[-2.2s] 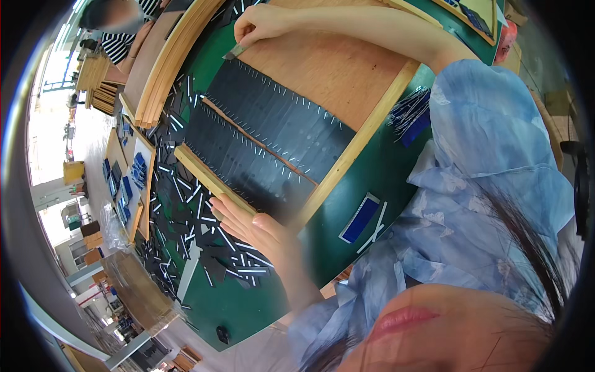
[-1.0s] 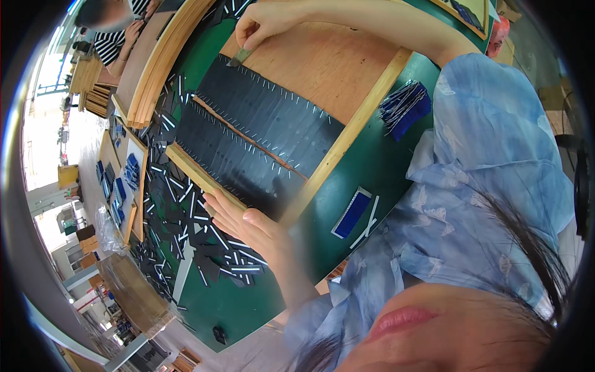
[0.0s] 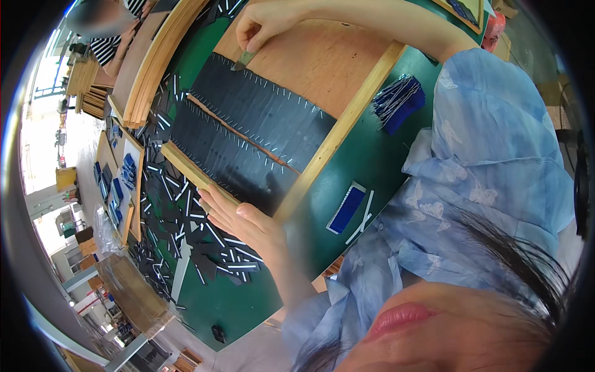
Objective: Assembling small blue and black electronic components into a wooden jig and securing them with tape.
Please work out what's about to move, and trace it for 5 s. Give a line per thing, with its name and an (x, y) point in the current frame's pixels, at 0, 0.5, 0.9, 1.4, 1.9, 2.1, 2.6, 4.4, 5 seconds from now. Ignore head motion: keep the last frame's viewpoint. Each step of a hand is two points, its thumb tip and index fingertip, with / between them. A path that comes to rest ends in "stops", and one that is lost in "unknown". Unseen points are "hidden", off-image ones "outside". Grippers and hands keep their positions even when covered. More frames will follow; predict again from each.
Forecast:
small tape-wrapped blade: (244, 60) (249, 65) (256, 69) (268, 73) (275, 79) (281, 79) (291, 87) (279, 84) (280, 75)
right hand: (252, 53)/(249, 51) (256, 58)/(253, 55) (264, 61)/(261, 58) (275, 65)/(270, 63) (283, 72)/(278, 68) (289, 71)/(283, 68) (298, 79)/(293, 74) (295, 79)/(295, 77) (300, 72)/(302, 73)

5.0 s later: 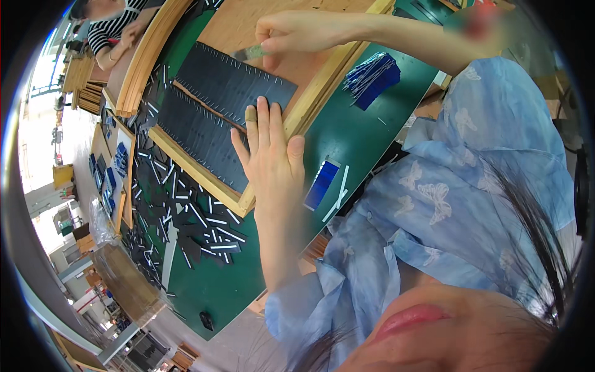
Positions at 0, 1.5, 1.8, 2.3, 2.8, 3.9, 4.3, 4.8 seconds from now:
small tape-wrapped blade: (250, 53) hidden (278, 156) (297, 187) (365, 173) (357, 168) stops
black rectangular backing card: hidden (214, 203) (256, 196) (309, 208) (269, 220) (311, 194) stops
blue solar cell strip: (322, 185) (322, 185) (322, 185) (322, 185) (322, 185) (318, 201) stops
white tape liner strip: hidden (213, 202) (257, 197) (307, 207) (385, 179) hidden hidden hidden
left hand: (296, 131)/(273, 105) (210, 227)/(209, 219) (273, 216)/(259, 211) (286, 209)/(292, 191) (252, 246)/(252, 231) (265, 242)/(295, 203) stops
right hand: (269, 49)/(272, 51) (277, 161)/(273, 149) (265, 203)/(264, 185) (309, 199)/(293, 178) (367, 182)/(357, 180) (346, 179)/(328, 176) stops

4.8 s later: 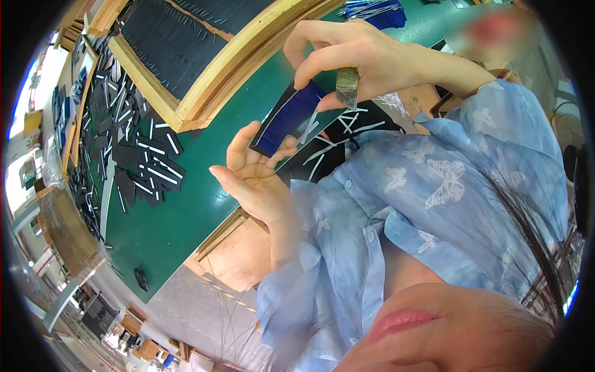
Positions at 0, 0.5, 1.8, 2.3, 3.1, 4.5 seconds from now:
small tape-wrapped blade: (347, 86) (348, 87) (338, 89) (293, 66) (347, 39) hidden
black rectangular backing card: (280, 112) (285, 115) (282, 115) (280, 121) (296, 72) hidden
blue solar cell strip: (289, 118) (290, 120) (289, 118) (285, 123) (304, 59) hidden
left hand: (205, 171)/(255, 124) (239, 144)/(260, 122) (238, 141)/(253, 123) (249, 139)/(258, 124) (230, 75)/(282, 58) (160, 162)/(142, 168)
right hand: (328, 102)/(306, 83) (326, 105)/(311, 88) (321, 118)/(304, 97) (291, 105)/(280, 67) (315, 81)/(287, 43) outside

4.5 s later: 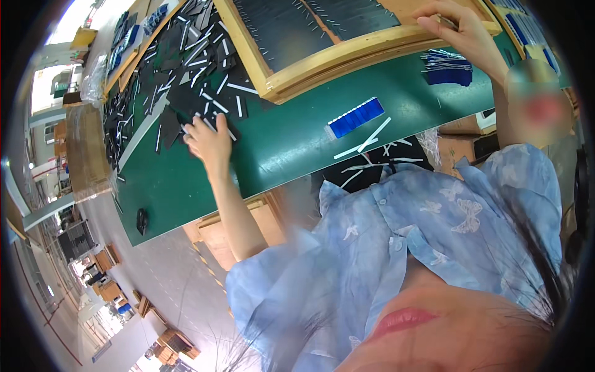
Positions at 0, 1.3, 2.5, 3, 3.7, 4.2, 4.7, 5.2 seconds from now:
small tape-wrapped blade: hidden hidden (407, 122) (410, 114) (408, 112) (407, 114) (444, 109) (420, 103)
black rectangular backing card: hidden (340, 110) (333, 116) (350, 110) (355, 115) (354, 118) (335, 118) (316, 118)
blue solar cell strip: (356, 118) hidden (356, 125) (355, 120) (353, 120) (347, 124) (386, 108) (458, 76)
left hand: (218, 115)/(198, 112) (316, 100)/(325, 87) (267, 129)/(302, 113) (280, 127)/(324, 113) (317, 121)/(328, 114) (311, 120)/(323, 114) (303, 123)/(314, 113) (282, 128)/(293, 119)
right hand: (425, 29)/(422, 22) (363, 108)/(365, 93) (390, 117)/(383, 107) (392, 121)/(386, 101) (388, 122)/(383, 103) (387, 129)/(382, 108) (422, 114)/(420, 97) (461, 85)/(462, 67)

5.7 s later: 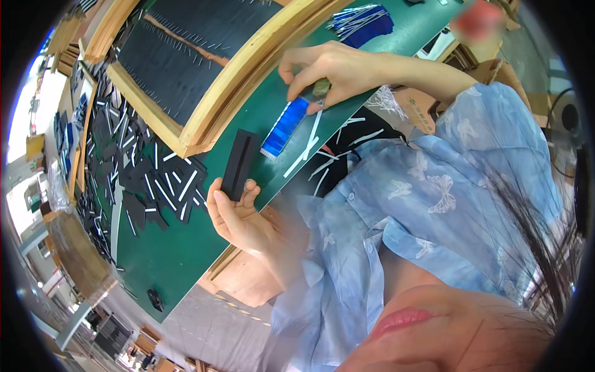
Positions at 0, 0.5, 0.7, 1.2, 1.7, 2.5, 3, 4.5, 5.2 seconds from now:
small tape-wrapped blade: (321, 88) (330, 102) (341, 120) (343, 103) (346, 107) (342, 108) (299, 85) hidden hidden
black rectangular backing card: (239, 165) (237, 165) (234, 165) (276, 136) (277, 135) (284, 142) (287, 147) outside hidden
blue solar cell strip: (284, 126) (286, 125) (285, 128) (283, 143) (287, 141) (287, 146) (287, 150) hidden hidden
left hand: (214, 194)/(219, 177) (208, 199)/(217, 178) (202, 204)/(216, 177) (213, 188)/(250, 150) (215, 188)/(255, 149) (246, 164)/(256, 149) (259, 160)/(267, 144) (190, 176)/(204, 157) (183, 212)/(167, 204)
right hand: (316, 110)/(299, 99) (319, 106)/(303, 96) (319, 107)/(305, 103) (322, 119)/(300, 107) (327, 121)/(309, 106) (325, 134)/(310, 118) (294, 134)/(283, 89) outside outside

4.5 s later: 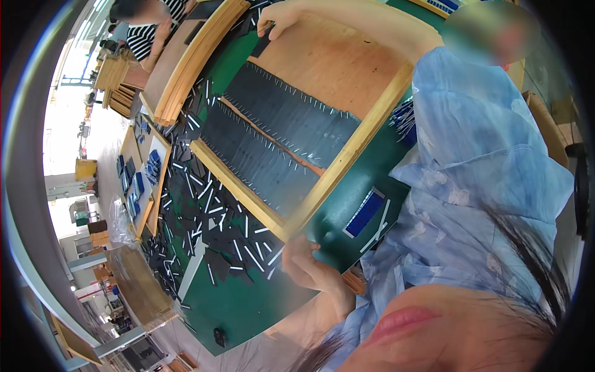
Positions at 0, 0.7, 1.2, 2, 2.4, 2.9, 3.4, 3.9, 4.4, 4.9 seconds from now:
small tape-wrapped blade: hidden hidden hidden (353, 245) (372, 217) (387, 192) (404, 216) (405, 211) (401, 212) (399, 214)
black rectangular backing card: hidden hidden (274, 251) (356, 255) (312, 256) (314, 253) (354, 233) (358, 232) (362, 235) (361, 239)
white tape liner strip: hidden hidden (274, 252) (354, 255) hidden hidden hidden hidden hidden hidden
blue solar cell strip: (365, 213) (365, 213) (365, 213) (365, 213) (365, 213) (362, 215) (366, 240) (367, 240) (366, 236) (363, 241)
left hand: (292, 257)/(300, 241) (274, 276)/(260, 269) (273, 265)/(262, 259) (339, 259)/(336, 240) (297, 280)/(291, 263) (295, 288)/(299, 262) (306, 279)/(331, 241) (314, 277)/(339, 239) (338, 252)/(342, 238) (336, 254)/(341, 239)
right hand: (273, 42)/(261, 36) (267, 24)/(259, 18) (336, 114)/(325, 103) (363, 253)/(347, 245) (409, 238)/(404, 238) (384, 202)/(371, 195) (390, 220)/(380, 222) (393, 221)/(381, 217) (389, 228)/(380, 223) (389, 232)/(379, 225)

